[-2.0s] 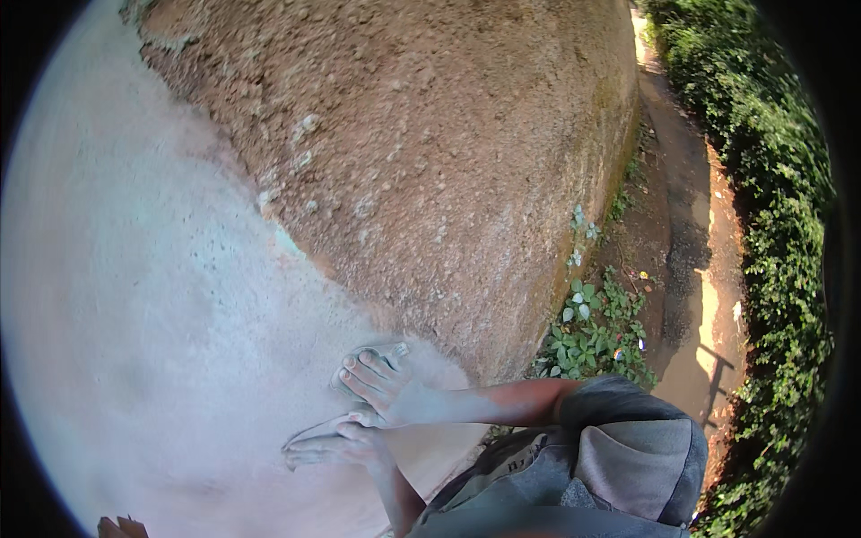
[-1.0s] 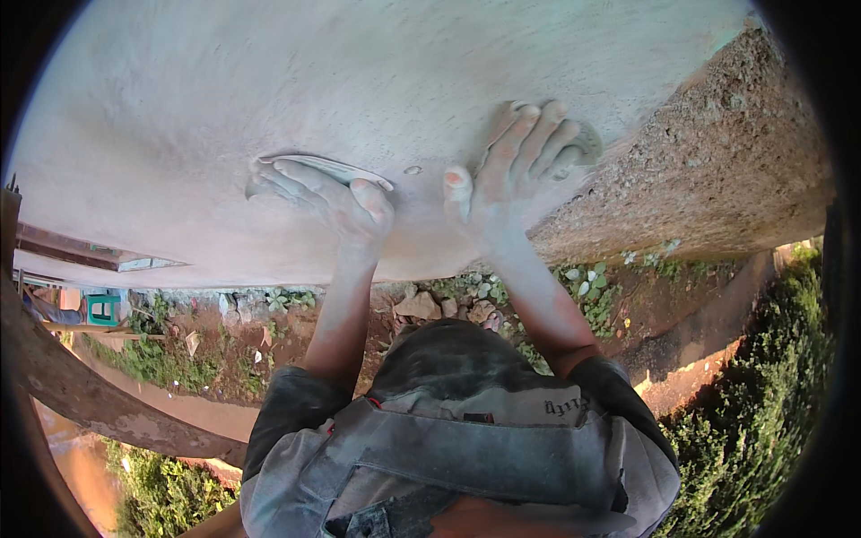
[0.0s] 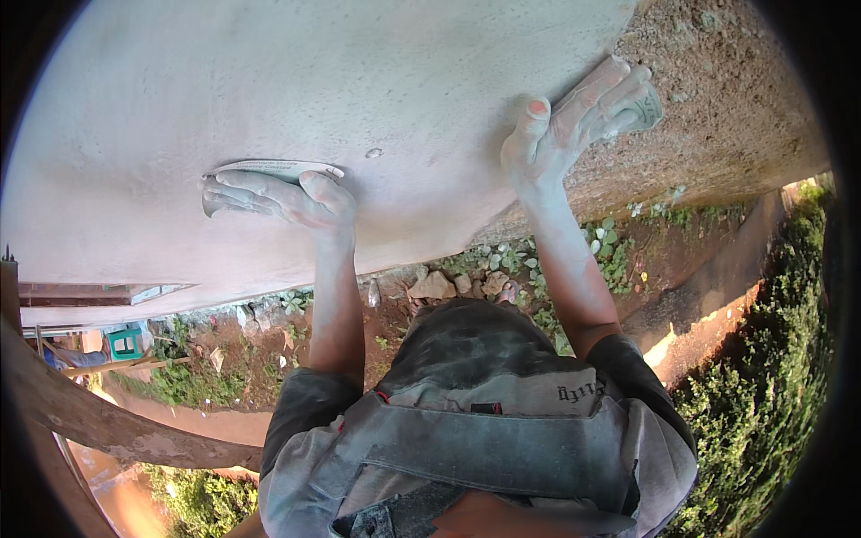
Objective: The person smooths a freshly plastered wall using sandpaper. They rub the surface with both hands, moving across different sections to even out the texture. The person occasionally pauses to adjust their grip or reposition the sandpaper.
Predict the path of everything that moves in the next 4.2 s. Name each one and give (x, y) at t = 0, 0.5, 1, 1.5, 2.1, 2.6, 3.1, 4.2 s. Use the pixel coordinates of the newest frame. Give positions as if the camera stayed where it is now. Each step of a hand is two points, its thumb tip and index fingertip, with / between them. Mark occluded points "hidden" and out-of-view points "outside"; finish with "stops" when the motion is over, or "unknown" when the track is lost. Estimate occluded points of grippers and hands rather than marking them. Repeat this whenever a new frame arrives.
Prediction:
reddish sandpaper sheet with printed back: (269, 178) (234, 109) hidden hidden hidden hidden (338, 150) (261, 195)
curled reddish sandpaper sheet: (616, 97) (612, 64) hidden hidden hidden hidden (575, 128) (553, 151)
left hand: (316, 166)/(231, 175) (310, 106)/(197, 90) unknown
right hand: (515, 110)/(598, 75) (515, 79)/(554, 35) unknown

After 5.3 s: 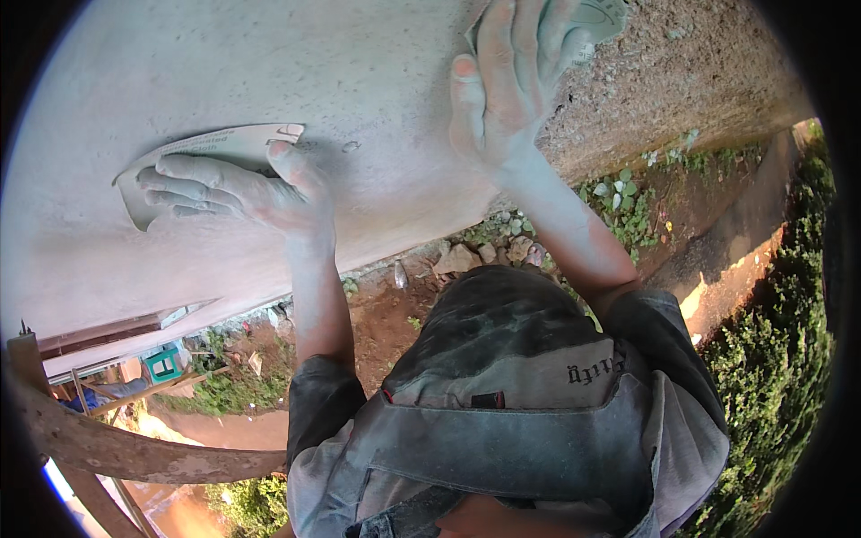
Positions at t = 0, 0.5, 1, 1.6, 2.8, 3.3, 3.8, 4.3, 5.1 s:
reddish sandpaper sheet with printed back: (209, 161) (196, 123) (246, 95) (313, 115) (274, 189) (240, 214) (178, 212) (151, 202) (316, 189)
curled reddish sandpaper sheet: (558, 24) (545, 39) (512, 36) (455, 110) (525, 130) (551, 104) (576, 66) (613, 37) (513, 134)
left hand: (298, 135)/(185, 151) (304, 107)/(172, 111) (357, 106)/(245, 75) (382, 124)/(291, 98) (332, 175)/(245, 190) (292, 189)/(215, 217) (245, 178)/(164, 206) (220, 168)/(137, 195) (374, 178)/(311, 168)
right hand: (453, 85)/(466, 33) (450, 76)/(473, 18) (420, 90)/(433, 28) (430, 156)/(431, 108) (464, 173)/(488, 129) (468, 151)/(496, 104) (466, 124)/(496, 65) (464, 105)/(499, 35) (463, 171)/(479, 129)

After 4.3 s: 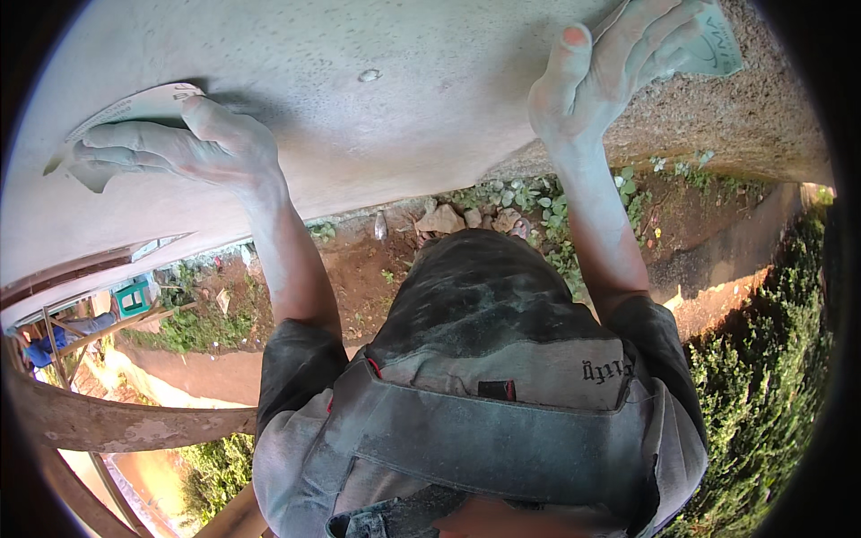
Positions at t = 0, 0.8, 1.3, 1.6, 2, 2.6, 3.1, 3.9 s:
reddish sandpaper sheet with printed back: (124, 124) (313, 124) (280, 147) (453, 167) (547, 218) (571, 195) (588, 208) (599, 200)
curled reddish sandpaper sheet: (679, 40) (535, 103) (496, 125) (548, 139) (591, 167) (641, 154) (643, 171) (652, 161)
left hand: (209, 85)/(110, 117) (378, 121)/(312, 100) (337, 147)/(303, 125) (439, 205)/(450, 185) (530, 220)/(554, 201) (551, 49)/outside (399, 89)/(353, 50) (704, 182)/(762, 172)
right hand: (504, 59)/(558, 0) (474, 130)/(501, 91) (479, 149)/(474, 130) (561, 167)/(561, 154) (602, 208)/(604, 194) (644, 194)/(635, 184) (640, 202)/(638, 193) (646, 189)/(645, 175)

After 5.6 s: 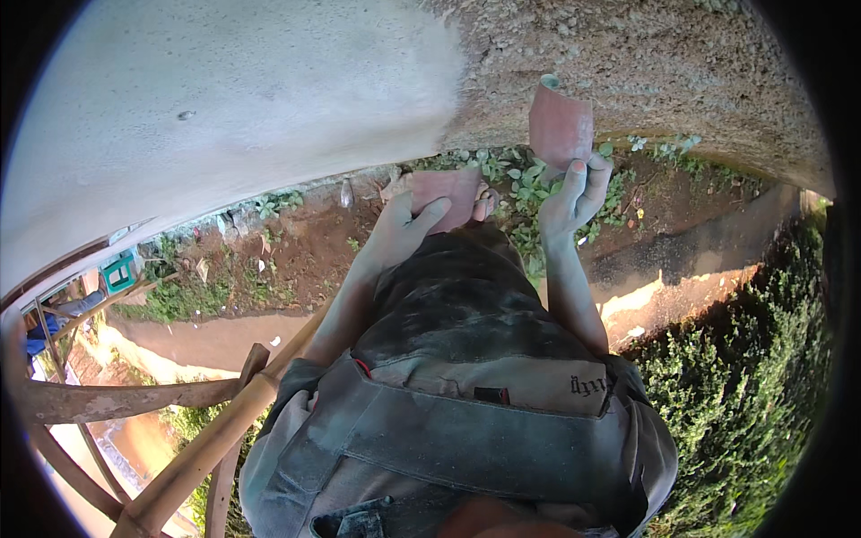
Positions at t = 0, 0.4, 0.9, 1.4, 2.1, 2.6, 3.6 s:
reddish sandpaper sheet with printed back: (441, 196) (248, 222) (240, 177) (263, 166) (286, 156) (284, 152) (330, 141)
curled reddish sandpaper sheet: (560, 125) (566, 117) (503, 115) (449, 111) (439, 120) (432, 131) (424, 133)
left hand: (446, 209)/(448, 199) (263, 219)/(250, 213) (266, 169)/(233, 167) (317, 137)/(300, 139) (316, 140)/(304, 142) (303, 146)/(292, 144) (345, 143)/(335, 135)
right hand: (570, 161)/(564, 154) (584, 153)/(576, 147) (465, 136)/(481, 141) (429, 123)/(429, 114) (420, 129)/(425, 118) (418, 140)/(422, 124) (410, 143)/(409, 129)

